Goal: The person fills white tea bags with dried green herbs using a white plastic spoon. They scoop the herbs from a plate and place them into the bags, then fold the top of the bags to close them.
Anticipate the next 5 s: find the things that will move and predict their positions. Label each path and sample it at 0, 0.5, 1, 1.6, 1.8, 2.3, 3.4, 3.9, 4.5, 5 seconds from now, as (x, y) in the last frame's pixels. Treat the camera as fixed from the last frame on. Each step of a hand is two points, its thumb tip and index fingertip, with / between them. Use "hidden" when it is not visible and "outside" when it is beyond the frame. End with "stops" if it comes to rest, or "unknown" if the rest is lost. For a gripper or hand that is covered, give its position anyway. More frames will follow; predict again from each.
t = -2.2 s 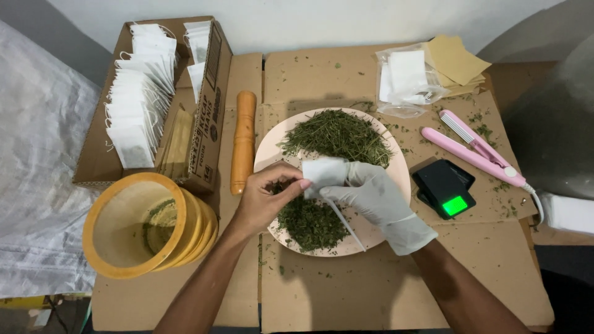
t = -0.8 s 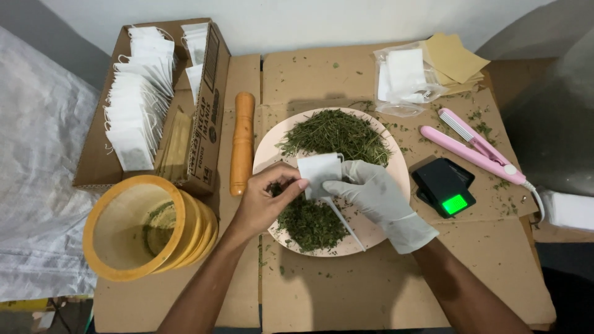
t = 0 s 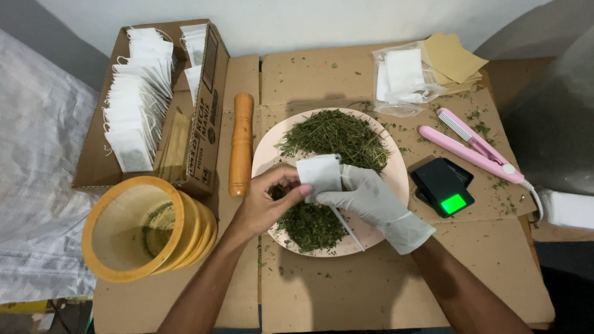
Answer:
white tea bag: (320, 176) (306, 178) (303, 181) (309, 183) (310, 188) (313, 189) (442, 174) (446, 177) (448, 173) (440, 146)
left hand: (307, 189)/(308, 182) (305, 188)/(307, 174) (303, 189)/(302, 181) (309, 196)/(302, 190) (301, 183)/(302, 188) (300, 181)/(304, 179) (291, 181)/(285, 157) (328, 170)/(326, 156) (310, 167)/(310, 156) (324, 169)/(323, 168)
right hand: (306, 202)/(305, 183) (312, 196)/(313, 185) (325, 182)/(317, 180) (318, 185)/(318, 171) (325, 182)/(326, 172) (315, 186)/(321, 166) (459, 162)/(471, 146) (487, 155)/(480, 156) (474, 156)/(477, 167) (468, 139)/(473, 137)

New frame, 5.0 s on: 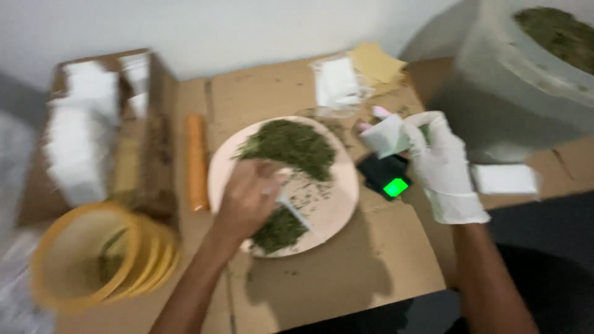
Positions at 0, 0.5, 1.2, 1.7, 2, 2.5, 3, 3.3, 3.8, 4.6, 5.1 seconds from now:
white tea bag: (386, 136) (209, 96) (119, 186) (112, 180) (114, 172) (113, 170) (101, 174) (79, 180) stops
clear plastic packet of empty tea bags: (338, 84) (338, 84) (338, 84) (338, 84) (338, 84) (338, 84) (338, 84) (338, 84) (338, 84) (355, 59) (354, 69)
left hand: (281, 175)/(279, 174) (155, 229)/(148, 237) (94, 217)/(37, 133) (92, 210)/(49, 124) (89, 195)/(38, 121) (95, 195)/(45, 124) (108, 202)/(46, 127) (99, 172)/(50, 116) (262, 148)/(257, 103) (354, 86)/(353, 83) (354, 82)/(355, 83)
right hand: (410, 126)/(414, 124) (224, 77)/(235, 82) (94, 170)/(103, 161) (99, 178)/(120, 162) (105, 173)/(110, 159) (110, 162)/(124, 155) (97, 157)/(90, 142) (108, 147)/(118, 126) (288, 130)/(280, 92) (374, 93)/(372, 86) (367, 131)/(380, 103)

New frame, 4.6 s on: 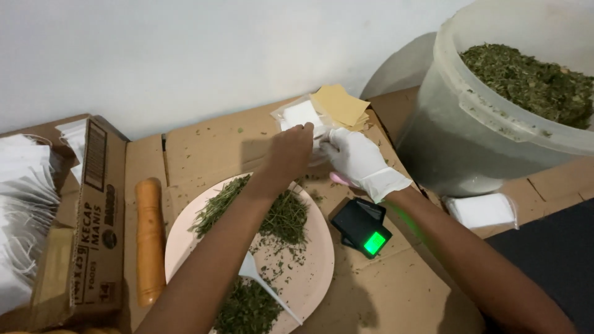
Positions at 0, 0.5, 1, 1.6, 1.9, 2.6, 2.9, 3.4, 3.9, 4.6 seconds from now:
white tea bag: hidden hidden hidden hidden hidden hidden (326, 144) (347, 133) (326, 142) (242, 237)
clear plastic packet of empty tea bags: (303, 122) (307, 128) (303, 129) (306, 126) (302, 127) (302, 130) (303, 129) (304, 128) (297, 147) (297, 147)
left hand: (306, 145)/(304, 144) (304, 144)/(304, 145) (307, 150)/(317, 128) (309, 151)/(318, 135) (315, 146)/(317, 136) (315, 145)/(317, 136) (321, 146)/(318, 139) (335, 155)/(321, 131) (321, 145)/(319, 148) (258, 247)/(254, 231)
right hand: (323, 153)/(322, 146) (329, 181)/(338, 153) (310, 147)/(316, 138) (307, 149)/(313, 147) (313, 145)/(313, 143) (326, 141)/(326, 141) (325, 144)/(324, 143) (356, 119)/(362, 119) (337, 136)/(343, 132) (260, 236)/(260, 233)

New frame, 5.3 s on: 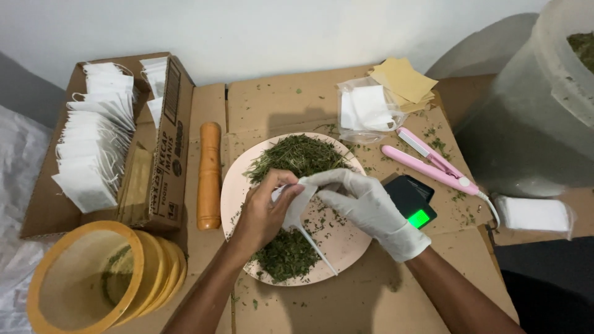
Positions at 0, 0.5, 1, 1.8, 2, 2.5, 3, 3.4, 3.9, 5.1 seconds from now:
white tea bag: (297, 198) (295, 192) (296, 200) (307, 206) (306, 206) (313, 210) (276, 176) (268, 176) (268, 194) (271, 199)
white plastic spoon: (308, 238) (308, 238) (308, 238) (308, 238) (308, 238) (308, 238) (308, 238) (309, 208) (314, 197) (322, 202)
left hand: (302, 192)/(298, 186) (295, 184)/(296, 183) (299, 190)/(302, 189) (310, 198)/(317, 198) (307, 198)/(314, 194) (325, 226)/(324, 193) (287, 184)/(280, 164) (278, 185)/(271, 164) (277, 206)/(271, 182) (284, 213)/(276, 182)
right hand: (314, 200)/(308, 179) (312, 198)/(311, 183) (306, 209)/(302, 189) (303, 223)/(293, 203) (316, 227)/(297, 208) (314, 225)/(311, 217) (306, 230)/(313, 215) (307, 227)/(310, 216) (324, 195)/(322, 191) (314, 199)/(317, 205)

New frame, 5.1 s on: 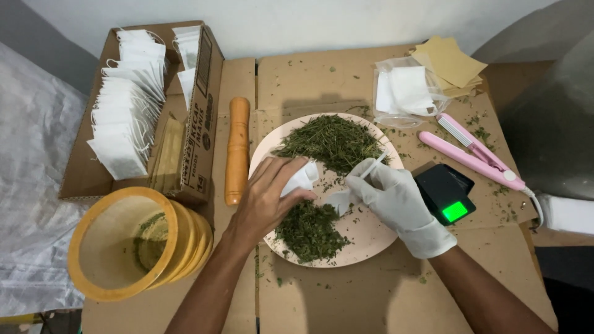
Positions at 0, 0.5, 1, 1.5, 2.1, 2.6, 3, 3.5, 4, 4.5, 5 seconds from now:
white tea bag: (300, 179) (304, 182) (309, 186) (314, 183) (310, 179) (302, 179) (297, 175) (299, 177) stops
white plastic spoon: (354, 186) (383, 165) (374, 160) (363, 156) (362, 177) (385, 158) (367, 182) (357, 199) (367, 197) (371, 197) (387, 182)
left hand: (313, 195)/(306, 162) (318, 201)/(309, 165) (327, 204)/(316, 169) (326, 205)/(315, 168) (318, 198)/(310, 161) (316, 193)/(306, 160) (310, 187)/(302, 155) (313, 190)/(306, 159) stops
right hand: (344, 182)/(347, 189) (380, 158)/(378, 161) (372, 150)/(370, 150) (344, 149)/(341, 151) (346, 177)/(380, 200) (387, 144)/(377, 151) (369, 163)/(363, 181) (356, 179)/(352, 191) (366, 176)/(362, 191) (368, 176)/(367, 192) (380, 161)/(377, 175)

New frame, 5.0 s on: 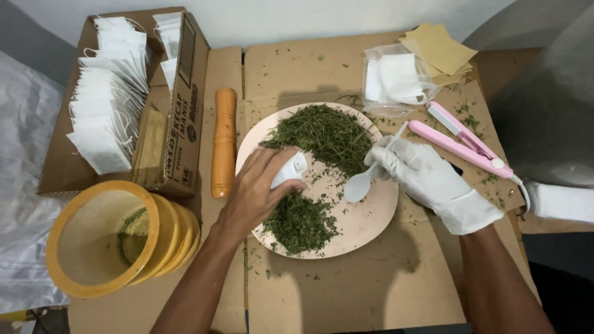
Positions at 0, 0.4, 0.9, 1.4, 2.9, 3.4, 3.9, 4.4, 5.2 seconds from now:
white plastic spoon: (372, 170) (359, 176) (336, 182) (363, 152) (331, 182) (338, 174) (357, 156) (347, 154) (353, 146)
left hand: (302, 184)/(296, 152) (305, 187)/(299, 152) (304, 187)/(296, 150) (305, 191)/(295, 153) (301, 181)/(293, 151) (298, 177)/(286, 150) (302, 182)/(288, 153) (312, 188)/(292, 155) (303, 176)/(283, 154)
right hand: (369, 150)/(367, 164) (359, 156)/(355, 176) (339, 166)/(331, 179) (377, 127)/(362, 139) (331, 173)/(328, 184) (347, 158)/(340, 168) (366, 139)/(359, 142) (354, 140)/(348, 146) (365, 133)/(358, 137)

